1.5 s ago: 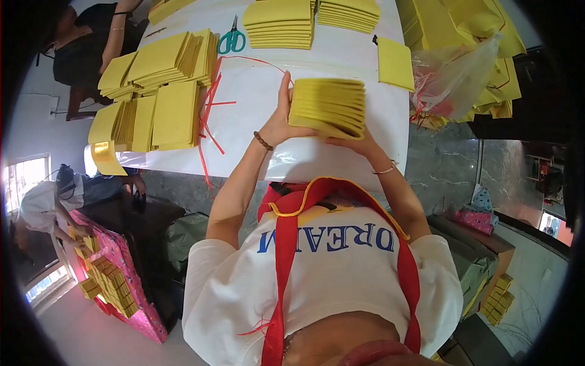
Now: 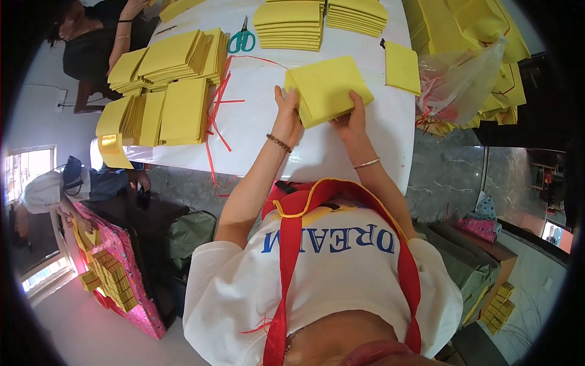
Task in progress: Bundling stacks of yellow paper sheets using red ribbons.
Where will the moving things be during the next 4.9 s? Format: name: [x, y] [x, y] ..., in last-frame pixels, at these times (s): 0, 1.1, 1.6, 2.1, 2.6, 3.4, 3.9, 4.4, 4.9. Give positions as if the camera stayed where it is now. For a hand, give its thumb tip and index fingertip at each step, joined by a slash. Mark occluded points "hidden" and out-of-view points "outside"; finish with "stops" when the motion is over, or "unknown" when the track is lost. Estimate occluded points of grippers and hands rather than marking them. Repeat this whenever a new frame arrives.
stack of yellow paper sheets: [327, 91] [316, 113] stops
stack of yellow paper sheets: [174, 55] [174, 55] [174, 55] [174, 55] [177, 52] [278, 7] [368, 57] stops
left hand: [290, 90]/[292, 86] [299, 108]/[293, 92] [283, 96]/[274, 82] [159, 56]/[161, 68] [165, 56]/[161, 77] [239, 12]/[245, 4] [355, 79]/[342, 21] [349, 90]/[343, 33] [347, 87]/[350, 36]
right hand: [350, 91]/[340, 91] [353, 129]/[347, 128] [355, 131]/[349, 129] [381, 128]/[374, 125] [383, 133]/[377, 127] [397, 57]/[387, 44] [360, 88]/[377, 62] [355, 94]/[369, 69] [356, 86]/[374, 65]

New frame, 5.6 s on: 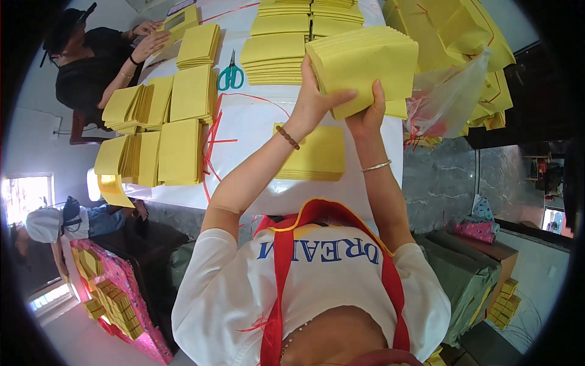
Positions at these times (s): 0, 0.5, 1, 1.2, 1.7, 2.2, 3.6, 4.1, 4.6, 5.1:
stack of yellow paper sheets: [315, 154] [315, 154] [315, 154] [315, 154] [315, 154] [302, 172] [319, 174] stops
stack of yellow paper sheets: [363, 69] [331, 96] [311, 126] [307, 131] [307, 137] stops
red ribbon: hidden hidden hidden hidden hidden hidden [420, 122] [418, 164] [445, 123] [373, 83]
left hand: [351, 92]/[324, 50] [304, 87]/[312, 90] [282, 108]/[291, 113] [280, 114]/[289, 121] [280, 123]/[287, 132] [278, 130]/[284, 132] [315, 145]/[316, 122] [412, 129]/[410, 126] [476, 151]/[482, 119] [127, 221]/[110, 177]
right hand: [381, 79]/[364, 64] [397, 93]/[369, 90] [347, 120]/[334, 123] [341, 127]/[330, 130] [338, 133]/[331, 136] [330, 148]/[336, 121] [436, 117]/[431, 115] [455, 137]/[448, 132] [443, 101]/[429, 98] [504, 63]/[494, 47]

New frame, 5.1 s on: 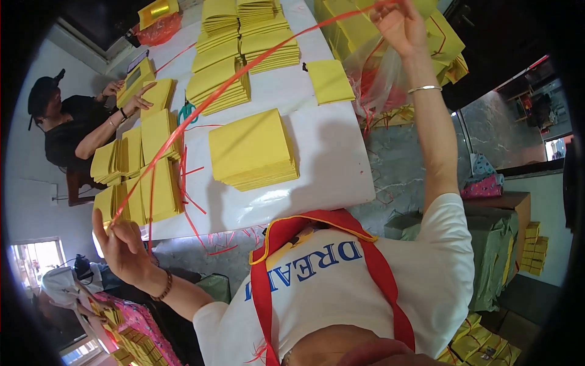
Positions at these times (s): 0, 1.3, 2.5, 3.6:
red ribbon: [239, 73] [265, 122] [209, 97] [253, 131]
left hand: [108, 238]/[93, 207] [159, 248]/[178, 239] [166, 240]/[179, 239] [244, 190]/[256, 164]
right hand: outside [387, 17]/[374, 18] outside [214, 12]/[206, 29]

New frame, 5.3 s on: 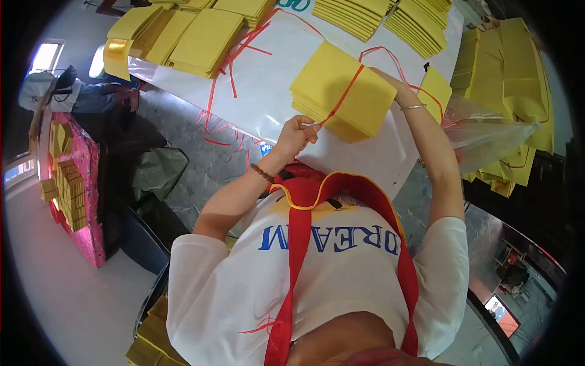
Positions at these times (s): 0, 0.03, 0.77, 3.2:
stack of yellow paper sheets: [342, 124] [340, 124] [317, 116] hidden
stack of yellow paper sheets: [345, 89] [342, 89] [348, 101] hidden
red ribbon: [349, 88] [347, 88] [347, 95] [312, 185]
left hand: [316, 125]/[314, 128] [315, 124]/[312, 126] [310, 121]/[305, 110] [308, 141]/[307, 149]
right hand: [352, 81]/[345, 80] [351, 82]/[344, 81] [365, 107]/[358, 101] unknown

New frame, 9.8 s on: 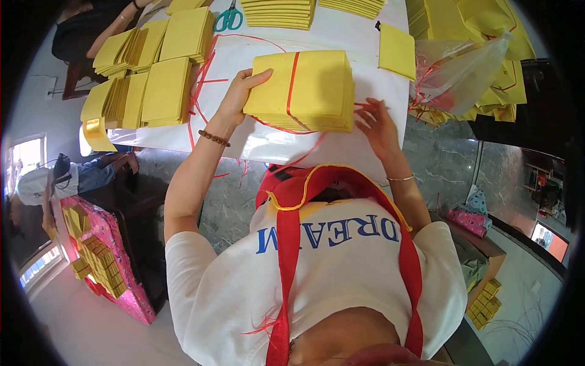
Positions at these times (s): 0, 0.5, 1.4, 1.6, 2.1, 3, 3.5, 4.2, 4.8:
stack of yellow paper sheets: [315, 117] [319, 121] [311, 130] stops
stack of yellow paper sheets: [298, 87] [318, 91] [297, 108] stops
red ribbon: [292, 84] [370, 92] [276, 91] [293, 79] [282, 80] [298, 84] [312, 87] [310, 93] [264, 87]
left hand: [270, 71]/[261, 72] [293, 76]/[266, 71] [306, 47]/[320, 12] [325, 34]/[330, 7] [274, 89]/[276, 92] [207, 54]/[213, 30] [280, 77]/[283, 70] [272, 82]/[268, 82] [255, 65]/[266, 68]
right hand: [384, 102]/[369, 99] [433, 56]/[409, 61] [284, 80]/[283, 83] [287, 70]/[279, 78] [287, 80]/[285, 88] [297, 77]/[300, 79] [297, 78]/[302, 77] [282, 89]/[279, 90] [279, 89]/[277, 86]

